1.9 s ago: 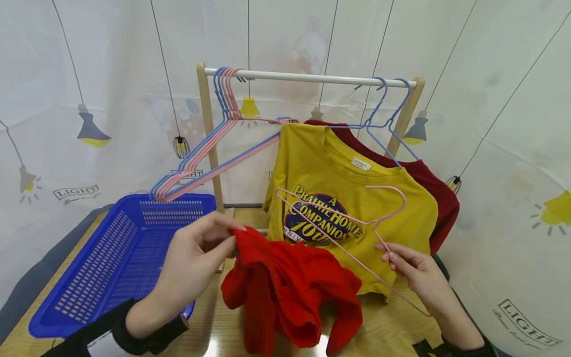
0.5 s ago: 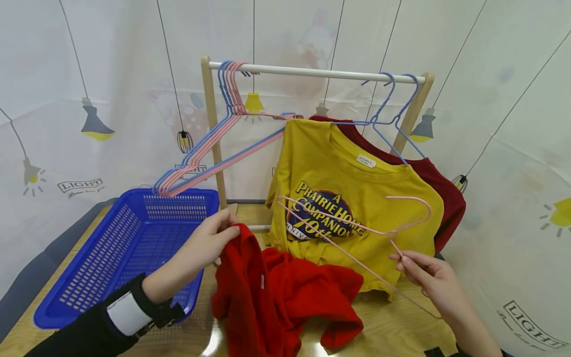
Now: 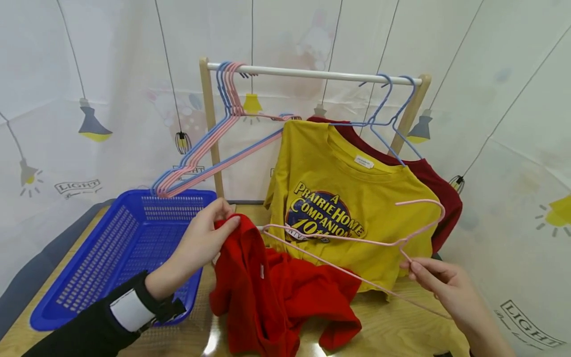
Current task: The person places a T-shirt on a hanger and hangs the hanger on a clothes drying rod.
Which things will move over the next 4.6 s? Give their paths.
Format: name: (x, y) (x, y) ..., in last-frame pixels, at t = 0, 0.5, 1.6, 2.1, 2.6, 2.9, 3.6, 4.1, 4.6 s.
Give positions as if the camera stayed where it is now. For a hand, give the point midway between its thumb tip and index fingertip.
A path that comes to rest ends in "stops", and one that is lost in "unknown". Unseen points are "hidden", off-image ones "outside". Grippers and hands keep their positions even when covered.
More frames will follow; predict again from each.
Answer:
pink wire hanger: (379, 256) (378, 260) (368, 261) (361, 257) (343, 260) (329, 257) (314, 259) stops
left hand: (239, 217) (237, 213) (254, 227) (259, 230) (270, 231) (285, 235) (309, 243) (302, 246) (281, 242)
right hand: (401, 260) (399, 266) (387, 265) (379, 262) (360, 265) (347, 261) (329, 263) stops

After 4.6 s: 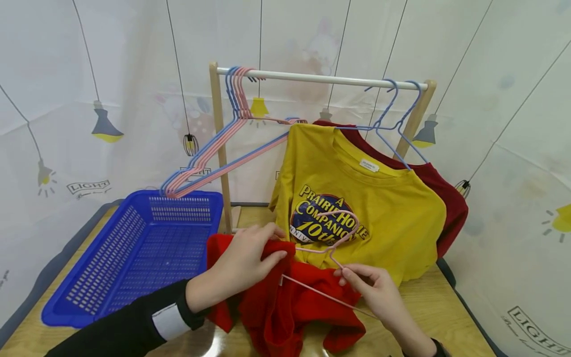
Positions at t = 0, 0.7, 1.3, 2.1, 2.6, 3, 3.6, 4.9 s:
red T-shirt: (278, 296) (283, 296) (277, 295) (274, 290) (275, 289) (270, 284) (266, 284) (271, 292)
pink wire hanger: (323, 262) (323, 260) (317, 264) (316, 264) (320, 264) (320, 264) (317, 264) (304, 259)
left hand: (286, 243) (306, 241) (275, 240) (231, 273) (217, 257) (203, 222) (220, 222) (286, 244)
right hand: (336, 266) (334, 265) (330, 270) (329, 272) (334, 272) (334, 272) (331, 271) (314, 265)

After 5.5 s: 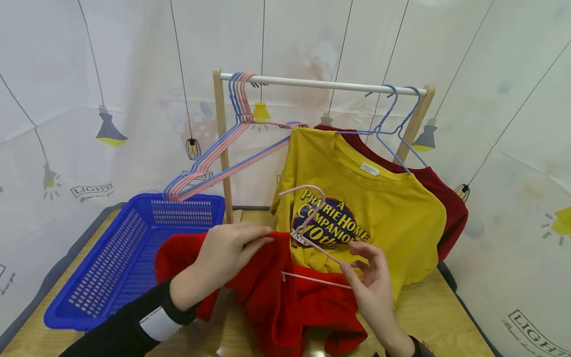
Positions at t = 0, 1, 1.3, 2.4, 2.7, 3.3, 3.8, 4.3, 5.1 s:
red T-shirt: (272, 286) (269, 274) (270, 267) (280, 278) (283, 282) (295, 287) (298, 291) (298, 292) (292, 277)
pink wire hanger: (297, 243) (262, 198) (247, 196) (258, 222) (275, 230) (291, 230) (293, 230) (293, 229) (315, 219)
left hand: (274, 234) (242, 202) (230, 205) (237, 228) (253, 233) (269, 237) (274, 242) (272, 239) (217, 228)
right hand: (345, 251) (305, 282) (334, 257) (373, 233) (349, 229) (330, 222) (314, 239) (324, 249) (348, 239)

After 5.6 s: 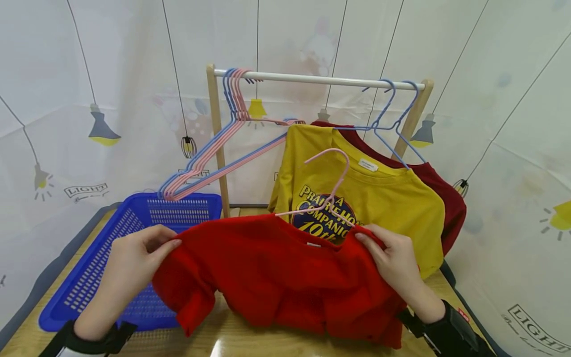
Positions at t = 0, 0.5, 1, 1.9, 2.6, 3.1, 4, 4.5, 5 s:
red T-shirt: (285, 276) (285, 278) (285, 290) (293, 281) (299, 276) (302, 282) (292, 290) (295, 290) (294, 295)
pink wire hanger: (328, 206) (325, 211) (299, 219) (264, 211) (251, 200) (255, 206) (275, 217) (272, 215) (291, 222)
left hand: (186, 238) (187, 245) (241, 235) (218, 233) (207, 225) (210, 230) (226, 236) (225, 236) (240, 237)
right hand: (354, 232) (353, 232) (331, 238) (372, 253) (412, 256) (429, 273) (374, 243) (387, 255) (366, 251)

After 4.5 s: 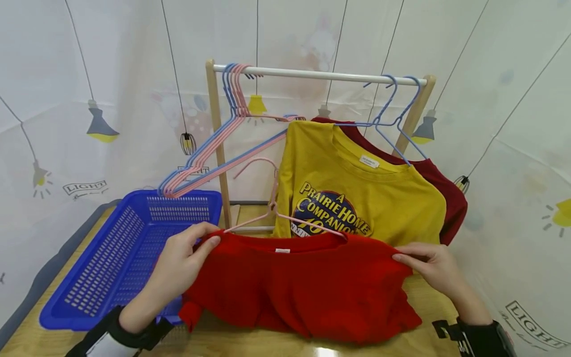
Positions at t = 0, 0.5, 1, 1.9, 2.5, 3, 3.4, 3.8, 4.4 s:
red T-shirt: (296, 288) (295, 292) (296, 290) (296, 282) (309, 270) (317, 264) (322, 259) (336, 244) hidden
pink wire hanger: (272, 212) (292, 220) (303, 219) (328, 202) (344, 187) (344, 183) (350, 176) (370, 157) hidden
left hand: (226, 233) (241, 235) (247, 236) (208, 238) (224, 250) (226, 277) stops
right hand: (388, 252) (367, 248) (357, 241) (377, 233) (388, 226) (389, 228) (391, 231) (399, 222) unknown

